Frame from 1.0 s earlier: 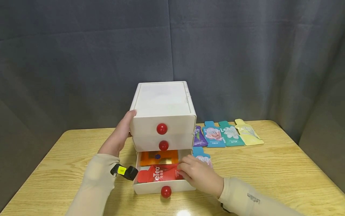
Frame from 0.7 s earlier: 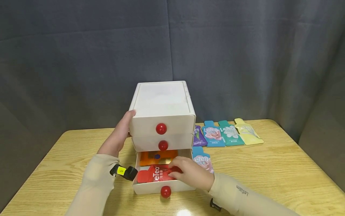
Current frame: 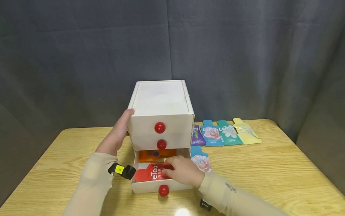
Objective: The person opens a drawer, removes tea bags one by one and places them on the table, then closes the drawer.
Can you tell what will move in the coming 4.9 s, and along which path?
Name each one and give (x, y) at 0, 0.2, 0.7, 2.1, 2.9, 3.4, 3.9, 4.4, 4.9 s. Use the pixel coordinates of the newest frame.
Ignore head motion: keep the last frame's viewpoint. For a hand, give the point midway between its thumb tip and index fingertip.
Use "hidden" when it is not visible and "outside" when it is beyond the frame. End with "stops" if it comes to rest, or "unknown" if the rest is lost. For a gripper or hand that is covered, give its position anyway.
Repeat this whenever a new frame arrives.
red LeTea pouch: (161, 172) (160, 171) (160, 173) (165, 167) (183, 159) (192, 156) (200, 152) (211, 149) (218, 151)
right hand: (164, 165) (165, 162) (166, 165) (173, 160) (192, 157) (199, 154) (207, 151) (217, 149) (224, 149)

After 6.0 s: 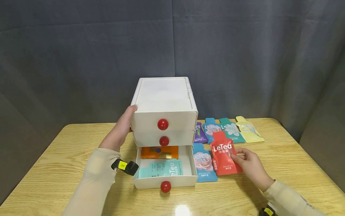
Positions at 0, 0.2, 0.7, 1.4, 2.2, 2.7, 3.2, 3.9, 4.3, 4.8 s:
right hand: (230, 152) (229, 152) (229, 154) (230, 156) (222, 152) (211, 152) (199, 157) (186, 166) (179, 164) (171, 162)

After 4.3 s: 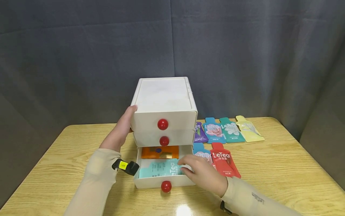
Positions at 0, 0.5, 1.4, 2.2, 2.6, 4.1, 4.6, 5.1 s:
mint green LeTea pouch: (162, 169) (162, 169) (161, 168) (161, 168) (161, 168) (163, 163) (168, 158) (173, 152)
right hand: (179, 164) (172, 162) (166, 165) (166, 164) (165, 166) (167, 162) (170, 152) (179, 143)

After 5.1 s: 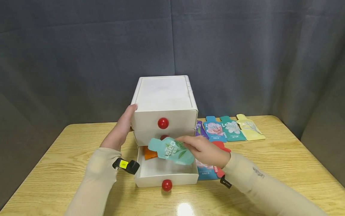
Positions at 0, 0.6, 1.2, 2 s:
mint green LeTea pouch: (173, 151) (189, 149) (201, 148) (214, 148)
right hand: (179, 142) (196, 137) (208, 138) (220, 138)

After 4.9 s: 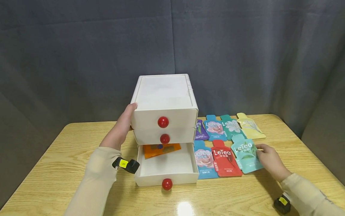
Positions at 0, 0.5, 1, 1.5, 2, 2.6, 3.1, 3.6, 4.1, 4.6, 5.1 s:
right hand: (252, 146) (252, 147) (253, 146) (240, 144) (226, 146) (205, 152) (193, 156) (184, 157) (174, 157) (166, 152) (166, 156)

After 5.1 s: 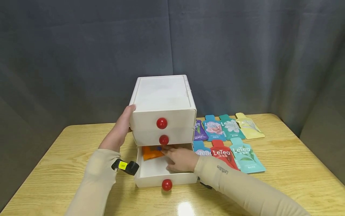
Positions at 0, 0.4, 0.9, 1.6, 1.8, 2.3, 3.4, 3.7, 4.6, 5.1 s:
orange sachet: (160, 151) (160, 163) (159, 163) (150, 162) (149, 162) (148, 162) (161, 160) (165, 163) (176, 168) (184, 167)
right hand: (166, 157) (169, 165) (173, 163) (154, 160) (153, 159) (152, 158) (166, 154) (170, 153) (180, 156) (188, 155)

